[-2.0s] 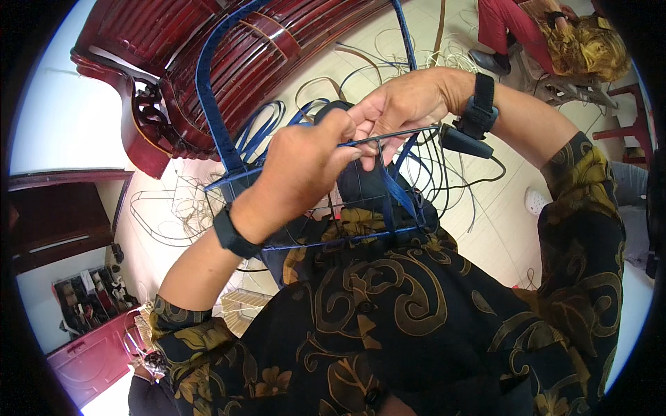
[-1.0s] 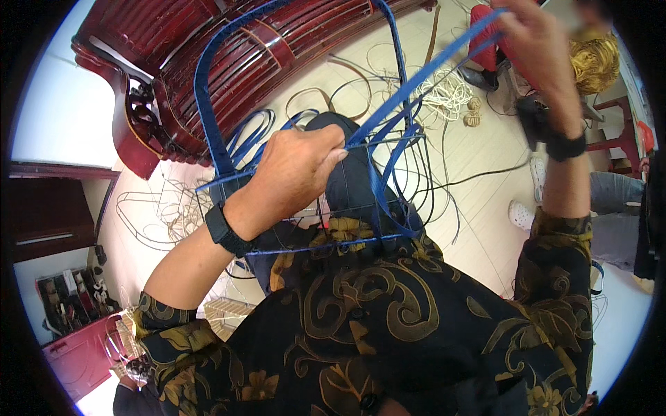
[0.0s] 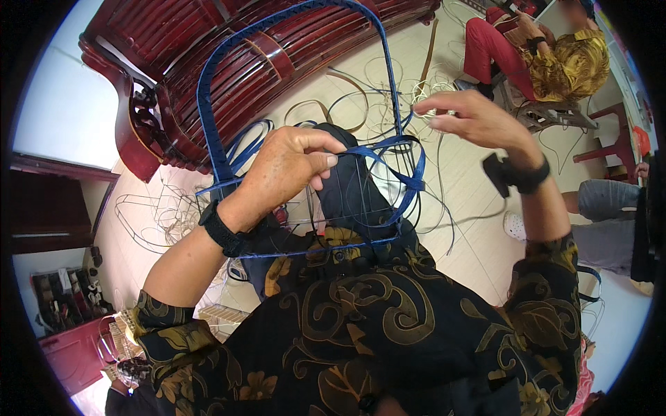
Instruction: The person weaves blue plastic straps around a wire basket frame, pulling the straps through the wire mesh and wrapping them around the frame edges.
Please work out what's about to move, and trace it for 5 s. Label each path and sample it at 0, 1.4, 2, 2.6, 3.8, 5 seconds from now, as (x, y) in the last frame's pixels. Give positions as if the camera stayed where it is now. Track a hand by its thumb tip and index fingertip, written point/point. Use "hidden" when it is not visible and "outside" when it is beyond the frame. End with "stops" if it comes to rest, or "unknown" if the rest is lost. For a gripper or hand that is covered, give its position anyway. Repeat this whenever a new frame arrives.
long blue plastic strap: (401, 175) (384, 161) (491, 151) (474, 195) (478, 162) (358, 177)
left hand: (329, 159)/(340, 155) (334, 160)/(343, 157) (332, 156)/(342, 155) (330, 155)/(340, 152) (324, 154)/(338, 147) (323, 144)/(335, 139)
right hand: (431, 121)/(417, 107) (389, 154)/(382, 137) (641, 146)/(641, 138) (617, 210)/(629, 214) (577, 79)/(567, 68) (421, 139)/(421, 102)

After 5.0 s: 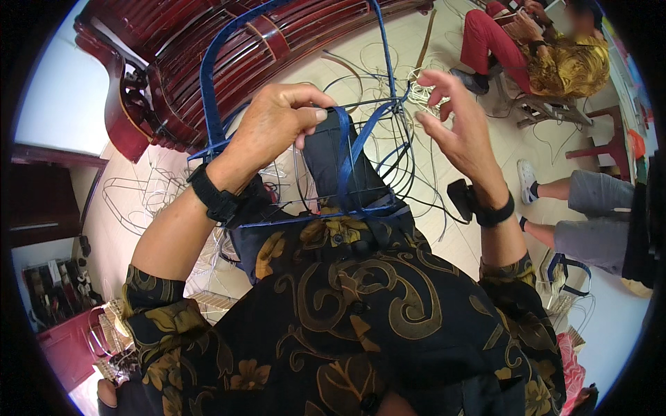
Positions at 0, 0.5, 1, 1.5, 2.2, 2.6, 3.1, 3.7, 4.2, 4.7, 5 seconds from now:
wire basket frame with blue handle: (308, 162) (309, 159) (318, 162) (315, 161) (310, 166) (317, 162) (307, 167) (304, 177) (312, 175) stops
long blue plastic strap: (356, 151) (431, 99) (465, 155) (435, 160) (427, 158) (465, 214) (354, 121) (363, 109) (371, 132) (368, 143) (367, 146)
left hand: (320, 116)/(332, 111) (319, 117)/(331, 112) (320, 115)/(334, 108) (318, 113)/(332, 108) (310, 118)/(325, 113) (324, 118)/(338, 112) (325, 119)/(338, 116) (338, 126)/(343, 120) (340, 135)/(343, 132) (349, 134)/(353, 140) (349, 140)/(351, 148)
right hand: (421, 114)/(422, 76) (472, 108)/(468, 101) (553, 274)/(554, 275) (519, 207)/(523, 202) (461, 104)/(461, 104) (537, 211)/(541, 210) (360, 138)/(365, 108) (386, 97)/(387, 91) (410, 146)/(401, 138) (412, 168)/(388, 153) (410, 169)/(388, 154)

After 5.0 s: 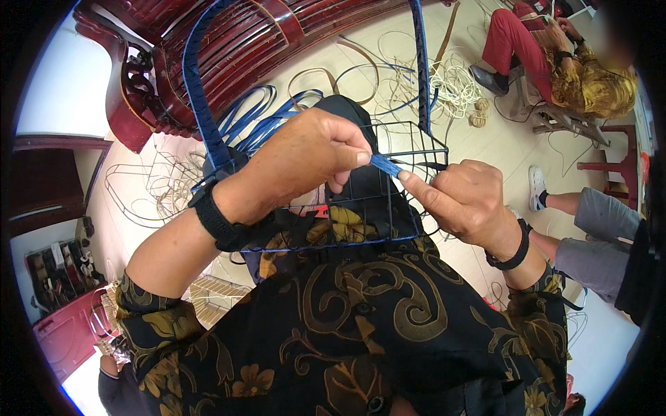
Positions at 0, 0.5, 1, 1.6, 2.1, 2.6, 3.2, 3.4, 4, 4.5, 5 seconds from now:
long blue plastic strap: (385, 165) (389, 165) (387, 162) (393, 196) (372, 205) (401, 189) (371, 132) (374, 128) (384, 141) (403, 192) (398, 188)
left hand: (366, 157)/(367, 166) (368, 158)/(374, 161) (376, 157)/(376, 161) (369, 153)/(362, 145) (352, 150)/(353, 146) (352, 146)/(351, 149) (356, 152)/(350, 133) (356, 153)/(348, 133) (355, 150)/(359, 141) (363, 153)/(372, 149) (363, 152)/(375, 145)
right hand: (428, 194)/(407, 179) (424, 197)/(411, 180) (416, 187)/(412, 179) (421, 152)/(430, 145) (379, 156)/(360, 155) (371, 143)/(371, 148) (385, 126)/(389, 131) (380, 124)/(387, 132) (397, 143)/(405, 137) (404, 152)/(407, 144) (408, 163)/(415, 155)

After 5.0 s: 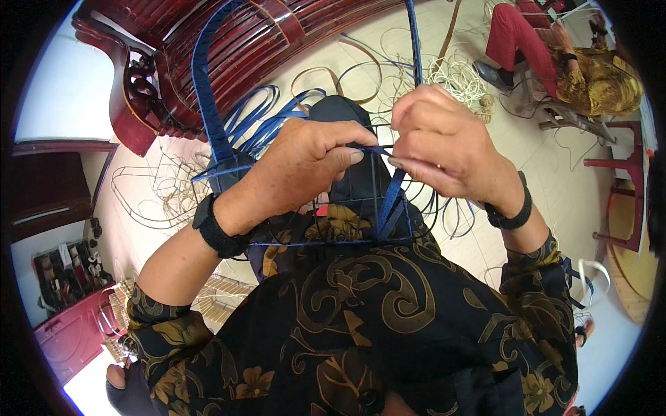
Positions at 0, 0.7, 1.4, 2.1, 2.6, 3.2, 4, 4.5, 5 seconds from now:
long blue plastic strap: (393, 189) (428, 131) (483, 189) (397, 176) (518, 140) (397, 173) (471, 143) (371, 155) (371, 149)
left hand: (357, 154)/(370, 146) (369, 151)/(360, 164) (356, 143)/(356, 151) (349, 152)/(345, 156) (353, 149)/(346, 153) (350, 152)/(343, 155) (358, 151)/(352, 154) (362, 148)/(356, 153) (359, 147)/(361, 143)
right hand: (402, 164)/(409, 156) (468, 107)/(470, 99) (626, 252)/(631, 239) (422, 131)/(416, 117) (632, 204)/(631, 210) (419, 125)/(404, 115) (622, 209)/(623, 210) (402, 182)/(390, 163) (401, 179)/(387, 159)

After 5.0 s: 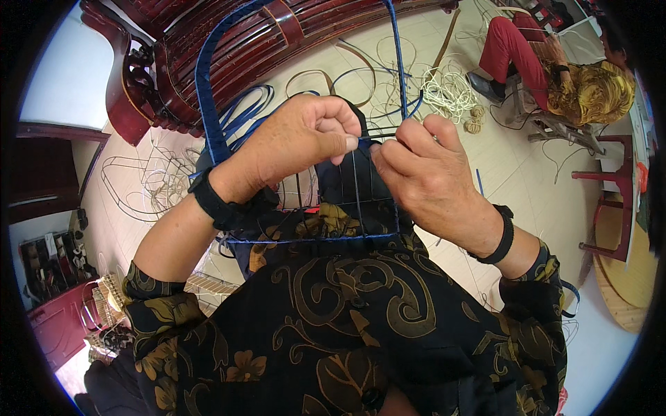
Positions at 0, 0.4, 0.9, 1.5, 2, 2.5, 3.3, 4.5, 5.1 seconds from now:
wire basket frame with blue handle: (312, 181) (313, 182) (315, 179) (316, 178) (314, 183) (310, 184) (310, 184) (299, 192) (304, 185)
long blue plastic strap: (366, 145) (377, 149) (401, 159) (360, 104) (394, 115) (369, 134) (366, 138) (364, 153) (376, 142)
left hand: (355, 141)/(356, 138) (350, 139)/(339, 135) (344, 135)/(337, 134) (348, 139)/(337, 129) (352, 148)/(365, 147) (350, 146)/(357, 146) (348, 145)/(353, 139) (325, 155)/(331, 145) (353, 140)/(364, 134)
right hand: (394, 174)/(381, 155) (399, 143)/(399, 130) (367, 153)/(364, 148) (376, 81)/(379, 81) (418, 107)/(409, 94) (372, 128)/(380, 119) (383, 127)/(400, 121) (396, 163)/(412, 160) (391, 154)/(402, 152)

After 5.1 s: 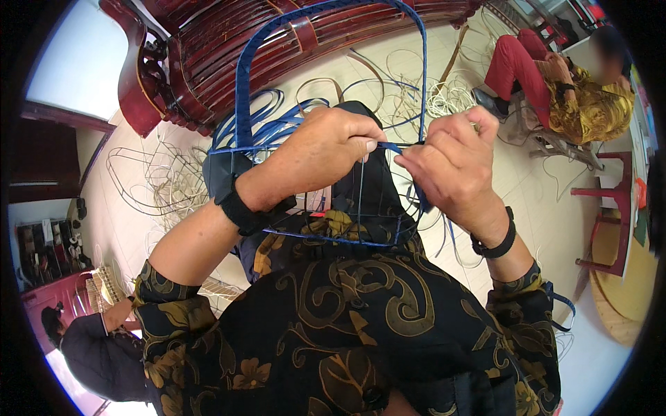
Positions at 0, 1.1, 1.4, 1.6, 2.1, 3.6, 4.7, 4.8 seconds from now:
wire basket frame with blue handle: (321, 185) (320, 177) (321, 180) (325, 181) (333, 181) (337, 181) (327, 184) (326, 184)
long blue plastic strap: (392, 148) (516, 124) (513, 168) (476, 177) (399, 187) (395, 180) (390, 165) (391, 163)
left hand: (371, 144)/(380, 140) (370, 141)/(375, 139) (363, 139)/(372, 137) (366, 143)/(376, 134) (364, 149)/(378, 140) (357, 149)/(371, 140) (364, 146)/(379, 135) (369, 144)/(381, 133)

